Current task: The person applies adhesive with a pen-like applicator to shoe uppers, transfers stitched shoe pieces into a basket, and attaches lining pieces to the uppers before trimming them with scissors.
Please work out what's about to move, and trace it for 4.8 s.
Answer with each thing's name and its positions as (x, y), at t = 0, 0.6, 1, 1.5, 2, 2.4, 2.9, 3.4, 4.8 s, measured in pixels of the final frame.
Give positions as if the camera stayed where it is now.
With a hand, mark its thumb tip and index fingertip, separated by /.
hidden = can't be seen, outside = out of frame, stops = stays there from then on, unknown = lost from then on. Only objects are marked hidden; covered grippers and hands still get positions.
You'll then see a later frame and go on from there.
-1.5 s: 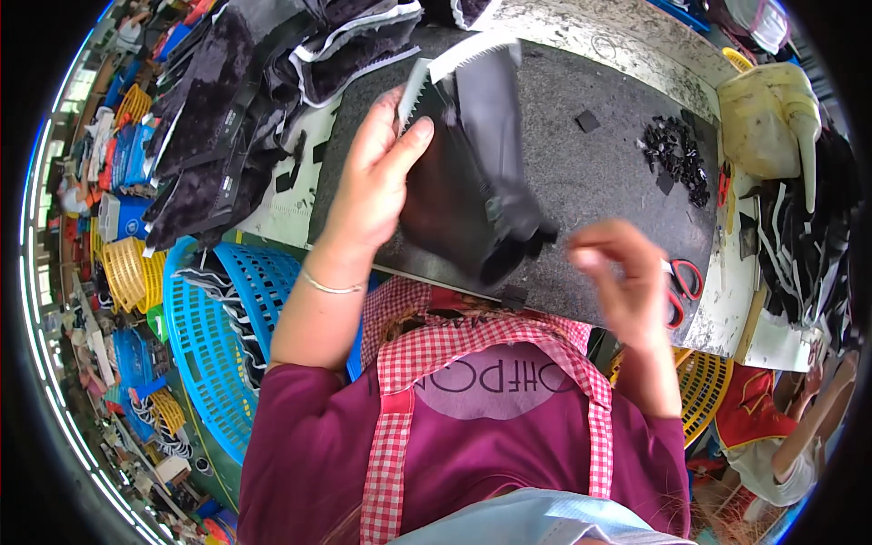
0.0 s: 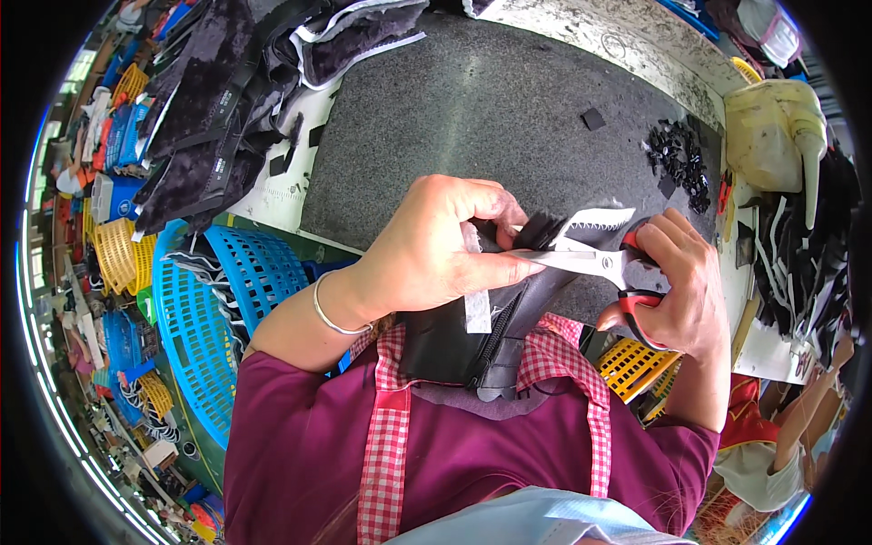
black boot upper with white edging: (493, 307) (490, 157) (620, 34) outside outside stops
red-handled scissors: (613, 268) (652, 275) (658, 275) (666, 275) (674, 275) stops
black boot upper with white edging: (357, 37) (357, 37) (357, 37) (374, 16) (488, 43) outside outside stops
open upper with purple-gray fleece lining: (211, 95) (211, 95) (211, 95) (211, 95) (211, 95) (211, 95) (222, 60) (211, 55) (499, 218)
left hand: (523, 273)/(506, 250) (481, 132)/(513, 131) (356, 61)/(310, 47) (347, 39)/(322, 23) (513, 78)/(501, 59) (310, 108)/(255, 96) (192, 131)/(166, 160) (186, 159)/(159, 142) (477, 180)/(477, 173)
right hand: (603, 311)/(642, 254) (624, 303)/(643, 243) (595, 48)/(615, 40) outside (474, 103)/(482, 81) outside outside outside (526, 210)/(539, 171)

